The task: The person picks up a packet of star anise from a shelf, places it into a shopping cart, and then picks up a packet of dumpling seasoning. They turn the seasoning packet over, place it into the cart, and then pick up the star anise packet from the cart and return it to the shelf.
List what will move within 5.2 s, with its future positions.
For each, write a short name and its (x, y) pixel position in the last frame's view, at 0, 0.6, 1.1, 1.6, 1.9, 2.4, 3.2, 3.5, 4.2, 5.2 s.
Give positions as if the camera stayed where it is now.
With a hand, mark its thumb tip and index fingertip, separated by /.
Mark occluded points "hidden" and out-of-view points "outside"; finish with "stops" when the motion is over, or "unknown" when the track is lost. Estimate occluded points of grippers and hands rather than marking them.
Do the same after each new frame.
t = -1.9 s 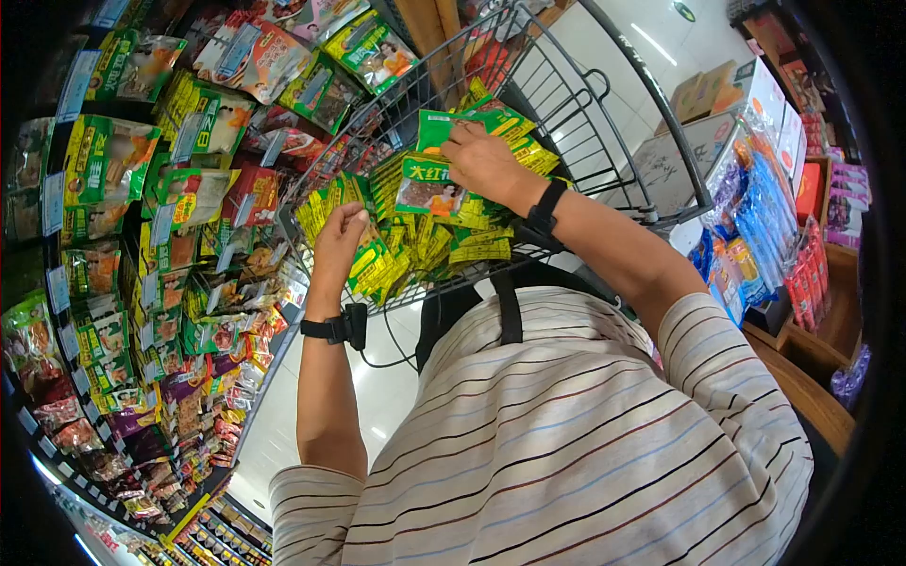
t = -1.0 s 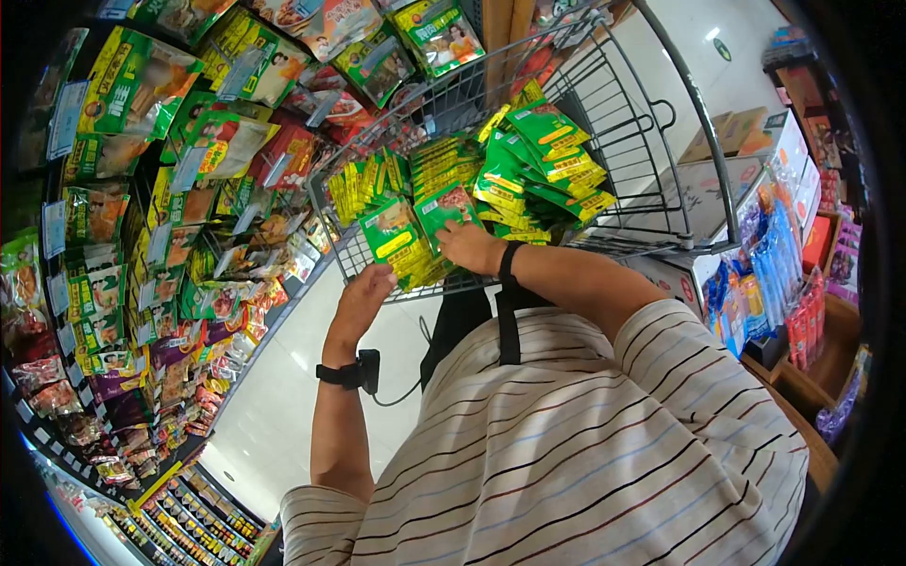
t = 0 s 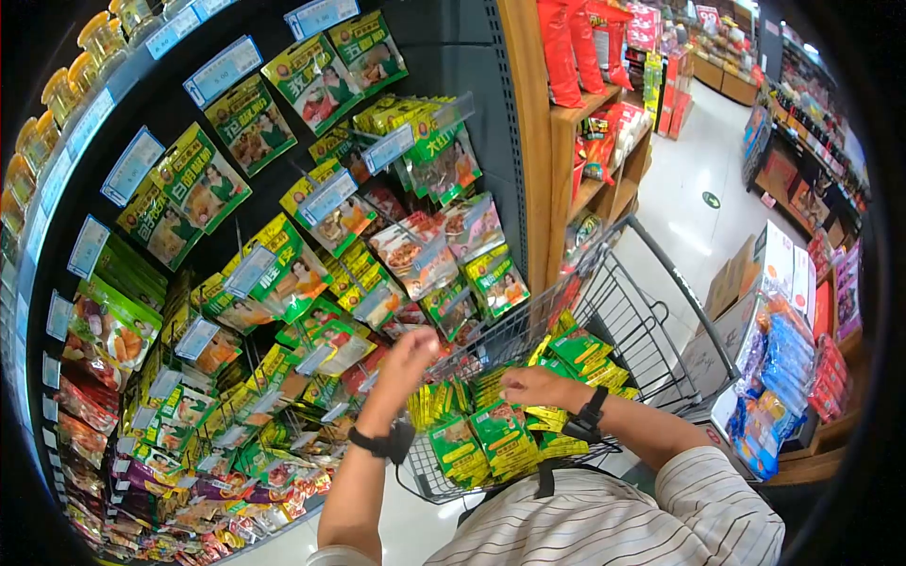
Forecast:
green star anise packets with woman in orange: (443, 161) (447, 156) (464, 148) (465, 153) (471, 156) (497, 186) (521, 376) (499, 419) (485, 449) (448, 433)
left hand: (433, 346)/(433, 336) (423, 153)/(384, 150) (434, 126)/(415, 132) (433, 124)/(420, 130) (438, 128)/(432, 137) (467, 156)/(467, 158) (516, 343)/(514, 338) (491, 385)/(488, 376) (470, 434)/(468, 426) (429, 430)/(419, 424)
right hand: (504, 398)/(505, 388) (624, 342)/(622, 338) (619, 367)/(617, 364) (622, 380)/(619, 380) (619, 384)/(616, 384) (613, 385)/(610, 387) (549, 350)/(544, 318) (521, 386)/(520, 379) (486, 425)/(482, 418) (532, 433)/(531, 422)

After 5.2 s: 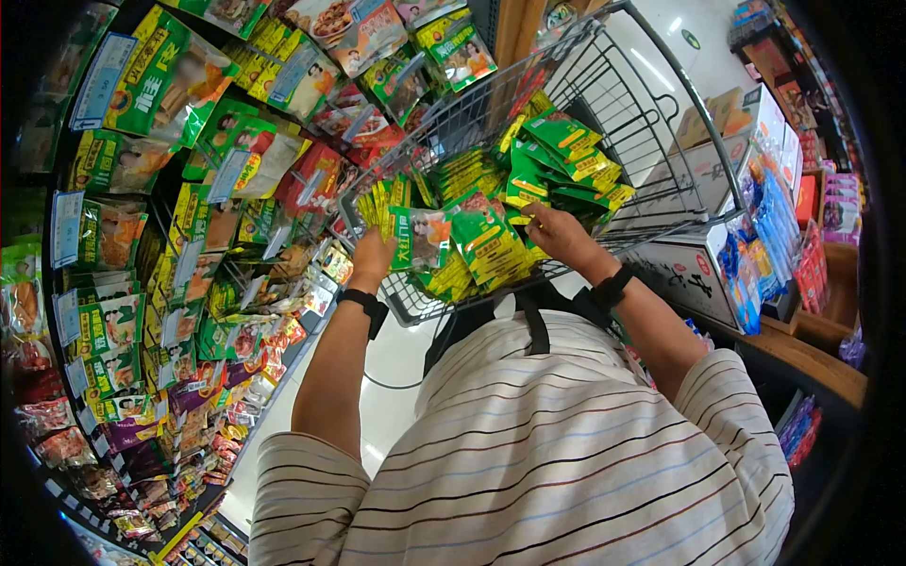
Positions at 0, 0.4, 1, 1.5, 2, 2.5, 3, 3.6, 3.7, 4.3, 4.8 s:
green star anise packets with woman in orange: (416, 238) (423, 238) (404, 235) (418, 225) (425, 215) stops
left hand: (394, 238)/(380, 233) (398, 240)/(389, 231) (381, 260)/(387, 256) (385, 270)/(402, 254) (402, 300)/(410, 258) outside outside outside outside outside outside
right hand: (530, 229)/(526, 214) (530, 235)/(527, 220) (536, 245)/(534, 233) (528, 241)/(530, 235) (522, 208)/(517, 195) (512, 154)/(504, 139) (620, 167)/(612, 160) (613, 173)/(607, 168) (610, 173)/(605, 170) (606, 183)/(603, 181) (607, 186)/(604, 183)

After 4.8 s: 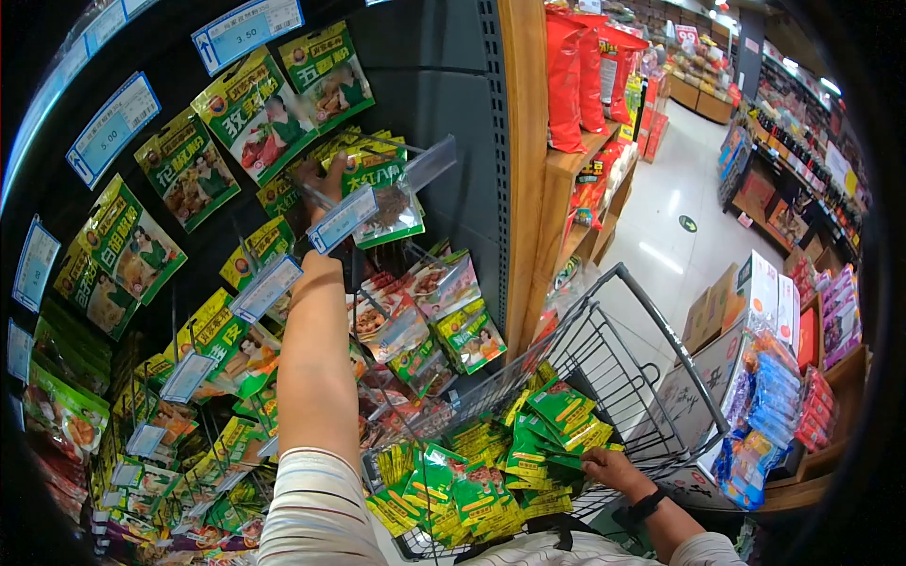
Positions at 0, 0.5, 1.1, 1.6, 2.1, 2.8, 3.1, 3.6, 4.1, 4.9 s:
green star anise packets with clear window: (381, 195) (386, 193) (385, 195) (393, 196) (399, 203) (444, 231) (461, 278) (493, 447) (471, 491) (449, 475)
left hand: (339, 153)/(312, 161) (354, 158)/(321, 155) (352, 160)/(334, 161) (364, 156)/(342, 156) (370, 169)/(366, 176) (415, 194)/(415, 190) (437, 243)/(440, 240) (502, 426)/(496, 414) (468, 473)/(458, 458) (399, 521)/(402, 515)
right hand: (584, 466)/(584, 461) (584, 468)/(583, 463) (586, 473)/(586, 468) (590, 479)/(588, 472) (589, 483)/(589, 477) (584, 486)/(583, 480) (586, 481)/(583, 477) (563, 441)/(557, 401) (512, 479)/(508, 468) (467, 469)/(466, 462)

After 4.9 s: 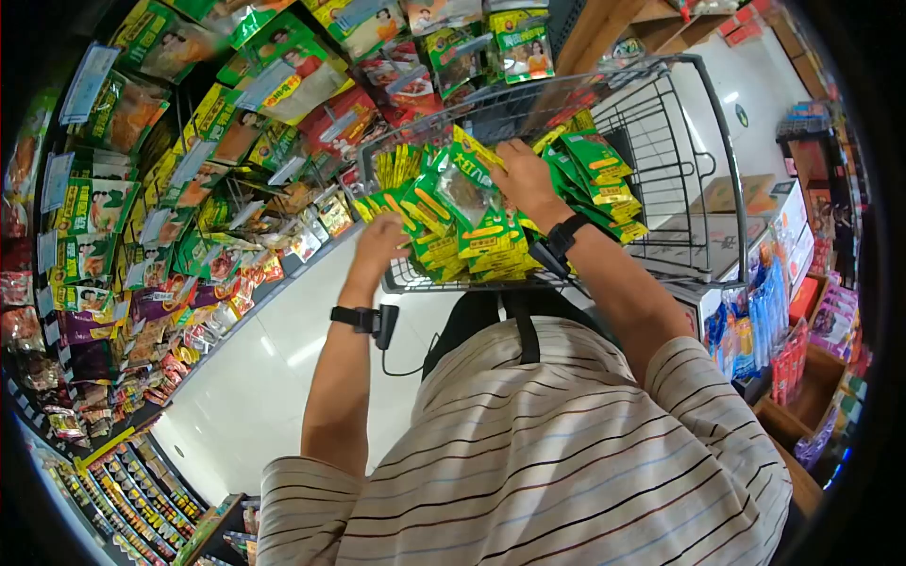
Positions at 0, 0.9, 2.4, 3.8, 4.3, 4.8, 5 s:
green star anise packets with clear window: (464, 181) (479, 182) (519, 150) (530, 143) (532, 166) (537, 176) (537, 176)
left hand: (398, 221)/(401, 218) (438, 221)/(443, 214) (517, 173)/(496, 164) (489, 218)/(480, 216) (480, 176)/(474, 176) outside outside
right hand: (499, 166)/(499, 157) (504, 172)/(509, 159) (562, 150)/(575, 158) (559, 152)/(558, 139) (559, 167)/(562, 150) (597, 171)/(594, 163) (630, 177)/(627, 172)

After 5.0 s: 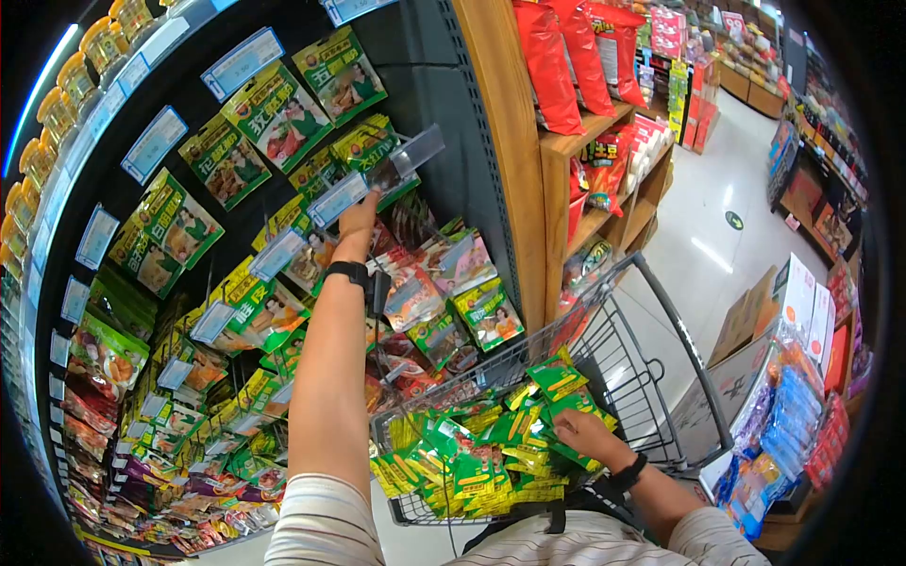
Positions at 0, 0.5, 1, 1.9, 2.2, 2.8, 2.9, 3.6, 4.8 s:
green star anise packets with clear window: (377, 161) (376, 161) (377, 160) (393, 169) (404, 183) (434, 197) (438, 196) (453, 223) (516, 387)
left hand: (381, 188)/(358, 192) (369, 157)/(342, 158) (373, 162)/(342, 158) (363, 150)/(348, 157) (368, 156)/(373, 158) (390, 173)/(399, 174) (391, 173)/(400, 175) (421, 201)/(424, 195) (509, 410)/(508, 393)
right hand: (557, 431)/(560, 424) (587, 430)/(587, 423) (583, 429)/(584, 425) (582, 436)/(582, 433) (577, 441)/(578, 438) (571, 457)/(572, 453) (571, 459)/(572, 455) (565, 465)/(567, 462) (583, 460)/(584, 457)

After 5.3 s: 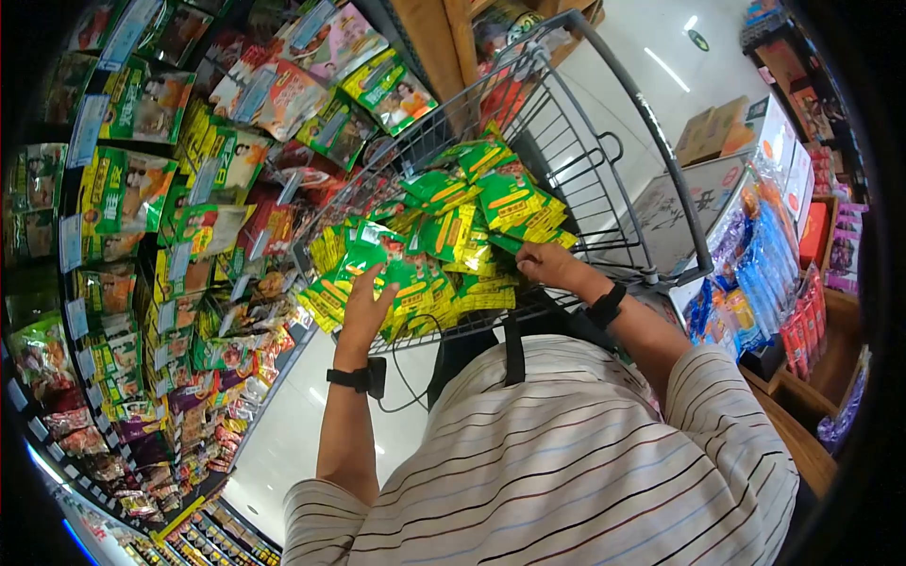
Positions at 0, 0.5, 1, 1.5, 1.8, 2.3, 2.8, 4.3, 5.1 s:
green and yellow seasoning packet: hidden hidden hidden hidden hidden (109, 58) (159, 29) (182, 33) hidden
left hand: (396, 287)/(380, 266) (365, 359)/(354, 343) (341, 392)/(337, 379) (329, 384)/(328, 371) (280, 342)/(278, 319) (176, 62)/(177, 54) (177, 39)/(167, 48) (161, 59)/(158, 65) outside
right hand: (521, 267)/(522, 262) (524, 302)/(527, 296) (522, 290)/(531, 288) (524, 290)/(530, 289) (518, 226)/(525, 226) unknown

